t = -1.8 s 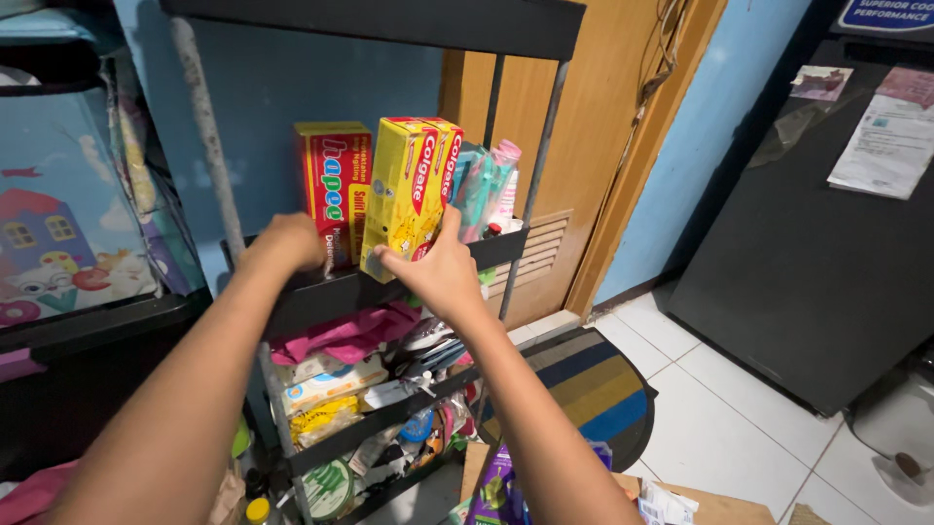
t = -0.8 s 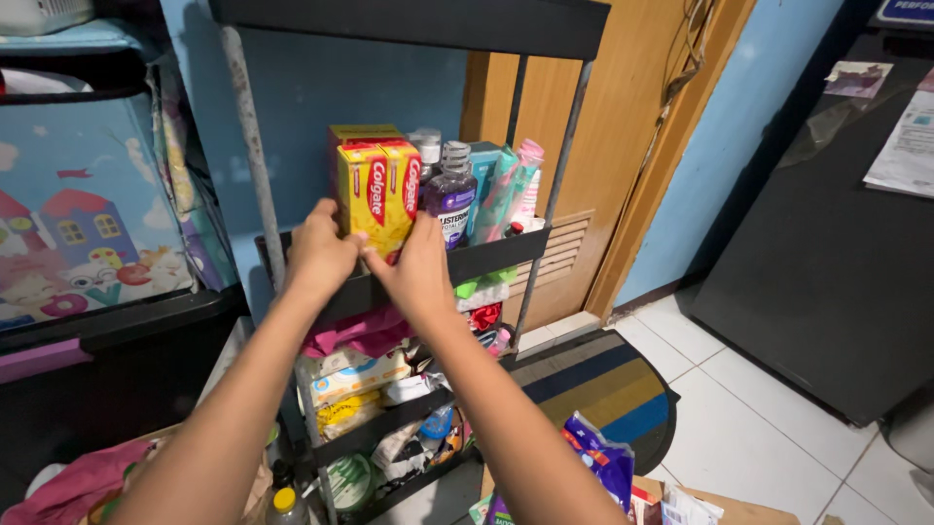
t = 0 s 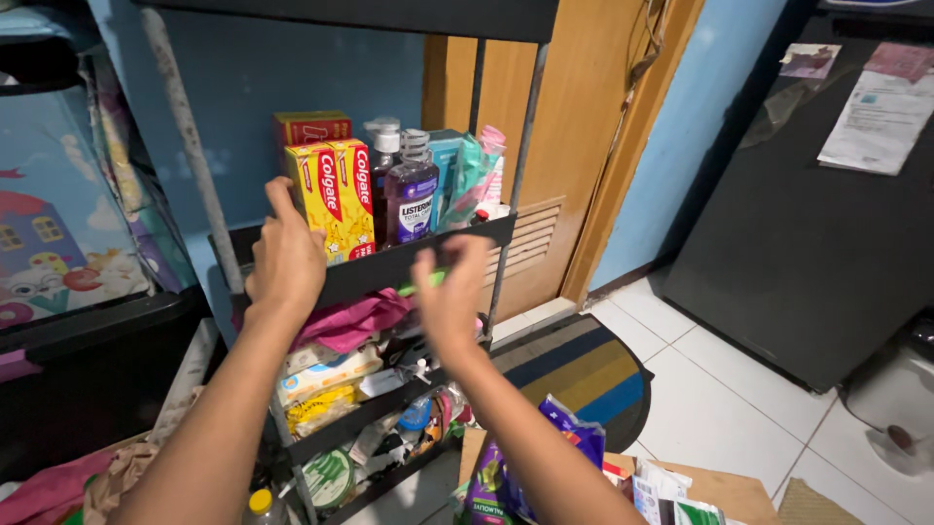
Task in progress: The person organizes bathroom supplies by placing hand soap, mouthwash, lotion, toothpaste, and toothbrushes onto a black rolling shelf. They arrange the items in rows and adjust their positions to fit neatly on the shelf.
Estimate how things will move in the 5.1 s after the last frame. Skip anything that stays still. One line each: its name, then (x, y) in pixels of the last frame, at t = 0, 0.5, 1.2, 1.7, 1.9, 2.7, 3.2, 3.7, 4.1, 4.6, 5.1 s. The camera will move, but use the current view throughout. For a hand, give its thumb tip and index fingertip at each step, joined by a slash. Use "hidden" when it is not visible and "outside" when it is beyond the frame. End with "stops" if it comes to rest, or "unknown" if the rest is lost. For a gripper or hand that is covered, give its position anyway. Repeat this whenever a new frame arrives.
pink Hapee toothpaste box: hidden hidden hidden hidden outside outside outside (620, 413) (399, 184) (345, 190) (352, 201)
left hand: (319, 236)/(286, 187) (316, 235)/(295, 225) (326, 231)/(304, 230) (342, 260)/(341, 238) (399, 320)/(402, 293) outside outside (609, 425)/(586, 388) (408, 224)/(376, 193) (365, 222)/(326, 216) (363, 241)/(333, 227)
right hand: (426, 253)/(448, 247) (449, 197)/(458, 187) (432, 225)/(445, 209) (451, 280)/(464, 224) (550, 355)/(566, 304) outside outside (647, 447)/(624, 422) (418, 286)/(430, 236) (373, 264)/(390, 207) (363, 276)/(382, 244)

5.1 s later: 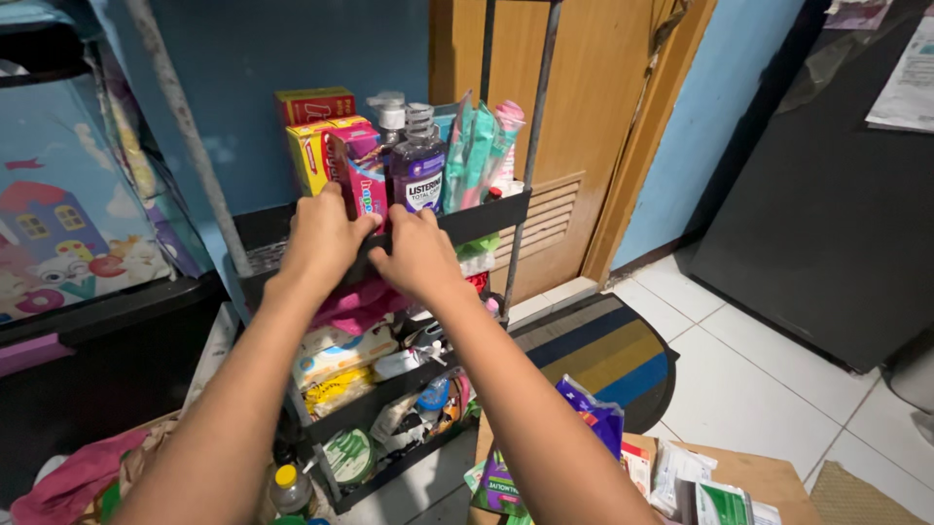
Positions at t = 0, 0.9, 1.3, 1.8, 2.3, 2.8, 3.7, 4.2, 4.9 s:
pink Hapee toothpaste box: (362, 175) (375, 174) (382, 200) stops
green and white sachets: (721, 506) (721, 506) (721, 506) outside outside outside outside outside outside
purple plastic pack: (595, 416) (595, 416) (595, 416) (595, 416) (595, 416) (595, 416) (595, 416) (595, 416) (595, 454)
left hand: (376, 217)/(346, 203) (373, 222)/(359, 234) (386, 290)/(384, 259) (621, 486)/(620, 433) (647, 524)/(652, 486) outside (693, 511)/(691, 499) outside (604, 504)/(582, 426)
right hand: (377, 253)/(396, 221) (379, 278)/(390, 209) (525, 340)/(532, 293) outside/(720, 498) outside outside outside outside outside/(687, 495)

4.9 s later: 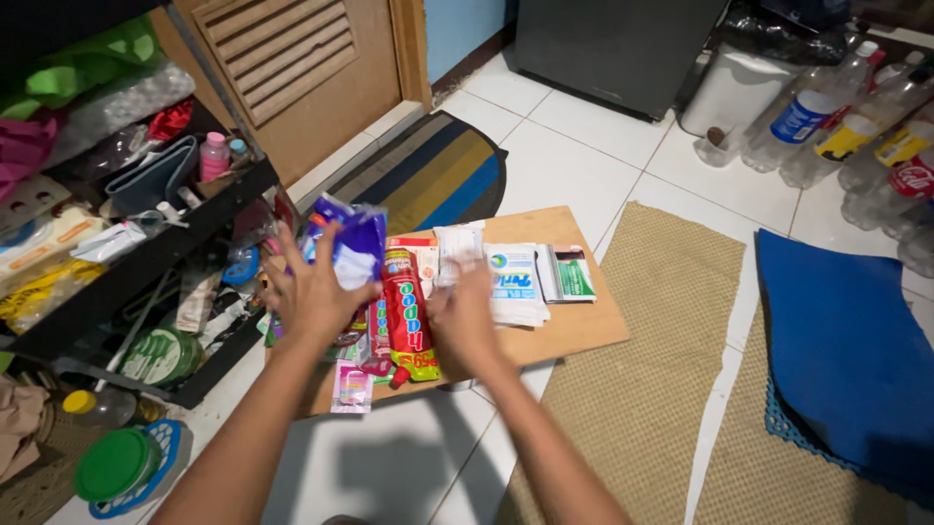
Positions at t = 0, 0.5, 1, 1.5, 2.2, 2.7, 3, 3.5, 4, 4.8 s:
pink Hapee Kiddie toothpaste box: (378, 324) (378, 324) (375, 304) (392, 290) (540, 219) (516, 241) (478, 230) (229, 119) outside outside
purple plastic pack: (347, 248) (317, 262) (272, 245) (294, 237) (408, 213) (473, 249) stops
red Hapee toothpaste pouch: (407, 314) (396, 287) (401, 271) (414, 296) (431, 333) stops
left hand: (371, 289)/(328, 226) (287, 278)/(271, 261) (241, 273)/(226, 255) (263, 266)/(246, 245) (381, 238)/(366, 214) (469, 270)/(433, 235) (447, 273)/(429, 196) (277, 181)/(233, 103) outside outside
right hand: (440, 291)/(449, 256) (362, 338)/(390, 274) (391, 324)/(395, 277) (404, 324)/(428, 289) (553, 250)/(542, 255) (541, 257)/(524, 254) (506, 245)/(498, 238) (253, 78)/(297, 58) outside outside

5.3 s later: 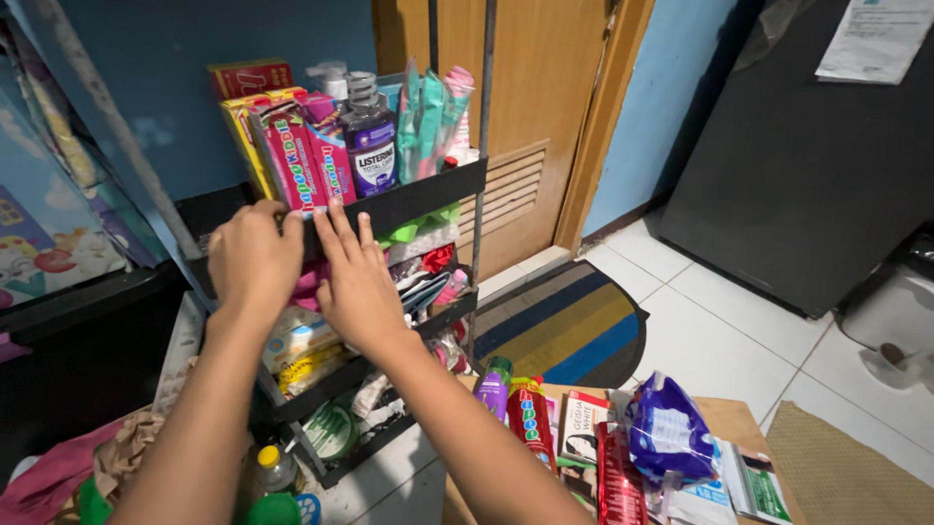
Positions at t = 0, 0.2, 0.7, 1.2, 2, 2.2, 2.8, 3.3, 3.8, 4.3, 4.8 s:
purple Palmolive tube: (492, 394) (492, 394) (492, 394) (496, 407) (489, 433) (489, 356) (257, 248) (231, 194) (206, 161) (200, 147) (194, 146)
left hand: (292, 217)/(281, 215) (299, 232)/(298, 210) (485, 380)/(496, 372) (511, 446)/(488, 397) (482, 474)/(492, 415) (470, 378)/(464, 322) (298, 246)/(270, 215) (208, 249)/(191, 186) (209, 203)/(215, 190) (236, 194)/(204, 169) (220, 184)/(201, 172)
right hand: (329, 285)/(320, 210) (338, 295)/(336, 222) (555, 384)/(554, 357) (518, 463)/(515, 435) (498, 439)/(488, 392) (495, 389)/(515, 350) (331, 268)/(318, 196) (225, 229)/(251, 172) (227, 200)/(272, 195) (218, 218)/(249, 219) (224, 221)/(258, 236)

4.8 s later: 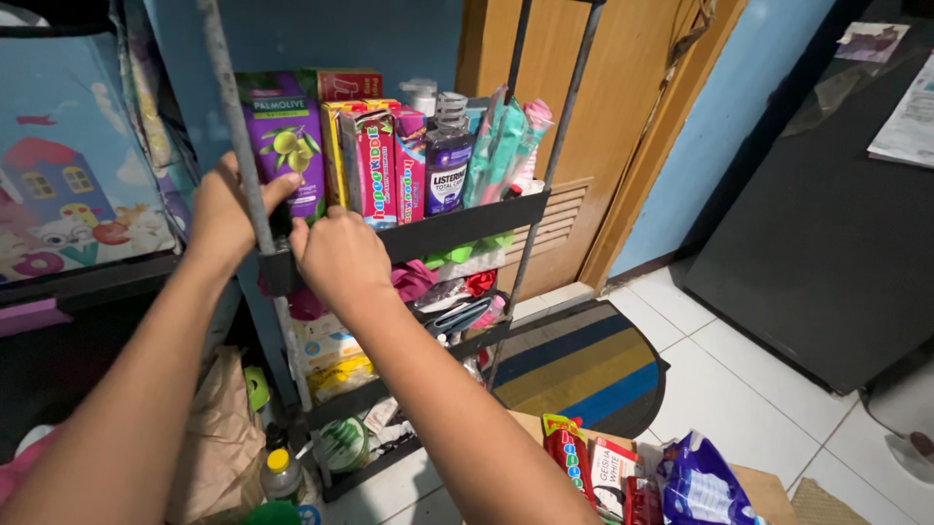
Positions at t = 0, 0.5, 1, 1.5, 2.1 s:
left hand: (292, 184)/(274, 170) (235, 187)/(249, 169) (339, 264)/(315, 203) (433, 347)/(438, 296) (574, 507)/(570, 488)
right hand: (295, 223)/(322, 240) (310, 248)/(317, 211) (341, 285)/(332, 230) (531, 356)/(524, 329) outside/(590, 497)

